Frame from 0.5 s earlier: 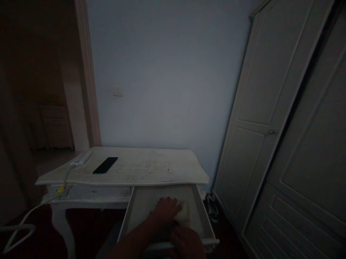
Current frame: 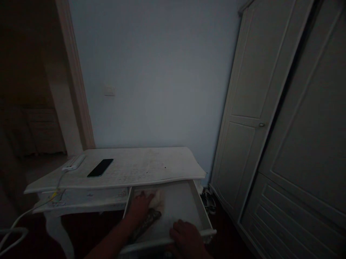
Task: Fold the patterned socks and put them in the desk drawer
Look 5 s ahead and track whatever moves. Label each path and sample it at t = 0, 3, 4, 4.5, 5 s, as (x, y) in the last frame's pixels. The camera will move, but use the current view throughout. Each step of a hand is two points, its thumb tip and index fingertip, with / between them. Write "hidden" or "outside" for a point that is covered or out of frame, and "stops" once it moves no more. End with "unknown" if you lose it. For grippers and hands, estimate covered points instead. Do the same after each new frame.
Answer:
cream patterned cloth: (151, 209) hidden (157, 229) (167, 220) (157, 228)
left hand: (147, 207)/(154, 195) (182, 230)/(183, 221) (164, 237)/(163, 232) (169, 241)/(170, 231) (151, 247)/(157, 232)
right hand: (166, 253)/(171, 237) (163, 248)/(170, 213) (162, 249)/(165, 223) (164, 246)/(168, 215) (179, 242)/(173, 217)

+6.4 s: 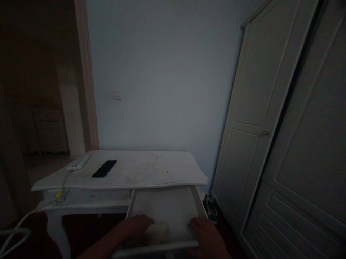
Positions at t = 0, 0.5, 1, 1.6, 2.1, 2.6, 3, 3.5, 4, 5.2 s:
cream patterned cloth: (156, 233) (186, 228) (159, 231) (173, 230) (166, 231) (183, 230) (156, 231) (178, 229) (182, 229) (159, 216)
left hand: (145, 245)/(153, 230) (184, 247)/(188, 238) (151, 250)/(154, 230) (175, 247)/(178, 230) (160, 250)/(164, 229) (183, 252)/(185, 228) (150, 237)/(153, 226) (171, 252)/(178, 222) (181, 248)/(183, 226) (159, 225)/(165, 209)
right hand: (188, 256)/(187, 229) (187, 254)/(188, 228) (188, 257)/(185, 220) (187, 254)/(185, 216) (187, 256)/(185, 214) (186, 256)/(184, 214) (187, 256)/(185, 219) (188, 256)/(185, 220) (188, 255)/(184, 218) (188, 256)/(185, 221)

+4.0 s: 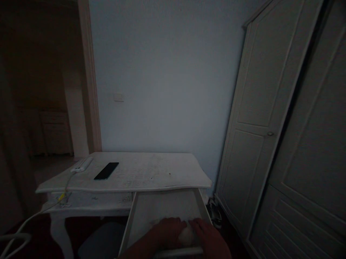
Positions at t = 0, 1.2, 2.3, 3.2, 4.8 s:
cream patterned cloth: (185, 235) (161, 220) (158, 240) (159, 238) (156, 241)
left hand: (184, 256)/(186, 232) (162, 230)/(167, 213) (153, 257)/(158, 245) outside/(157, 246) (160, 235)/(159, 227)

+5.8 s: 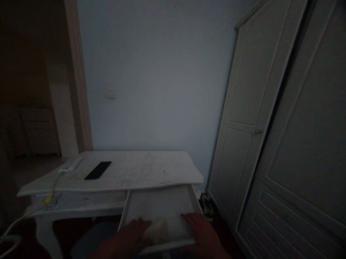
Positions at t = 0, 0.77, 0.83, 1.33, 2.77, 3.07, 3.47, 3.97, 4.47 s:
cream patterned cloth: (155, 232) (144, 230) (150, 222) (141, 205) hidden (142, 224) (174, 226) (158, 218) (162, 229)
right hand: (182, 253)/(181, 217) (156, 244)/(151, 217) (161, 236)/(156, 209) (143, 224)/(145, 195) unknown

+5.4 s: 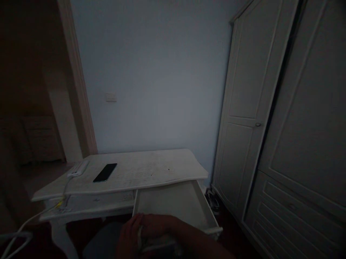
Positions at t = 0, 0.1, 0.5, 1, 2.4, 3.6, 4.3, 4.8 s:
cream patterned cloth: (141, 235) (145, 233) (172, 229) hidden (152, 232) (209, 205) (184, 212) (166, 217)
left hand: (146, 244)/(144, 218) (147, 245)/(146, 219) (148, 247)/(148, 220) (148, 247)/(147, 219) (150, 249)/(149, 224) (150, 249)/(148, 223) (150, 251)/(148, 229) (149, 244)/(145, 215)
right hand: (137, 241)/(132, 237) (144, 239)/(139, 236) (177, 238)/(172, 233) unknown

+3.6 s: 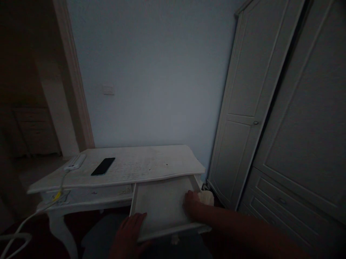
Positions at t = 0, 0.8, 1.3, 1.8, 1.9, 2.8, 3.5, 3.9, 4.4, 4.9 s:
cream patterned cloth: (205, 199) (181, 205) (163, 210) (173, 194) (164, 192) (158, 192) (179, 195) (156, 203) (181, 205) (180, 184)
left hand: (147, 239)/(145, 215) (147, 240)/(145, 220) (146, 234)/(142, 207) (150, 241)/(145, 234) (150, 241)/(144, 235) (157, 239)/(152, 235) (156, 238)/(151, 233) (153, 239)/(152, 228) (154, 240)/(151, 230) (151, 240)/(149, 226)

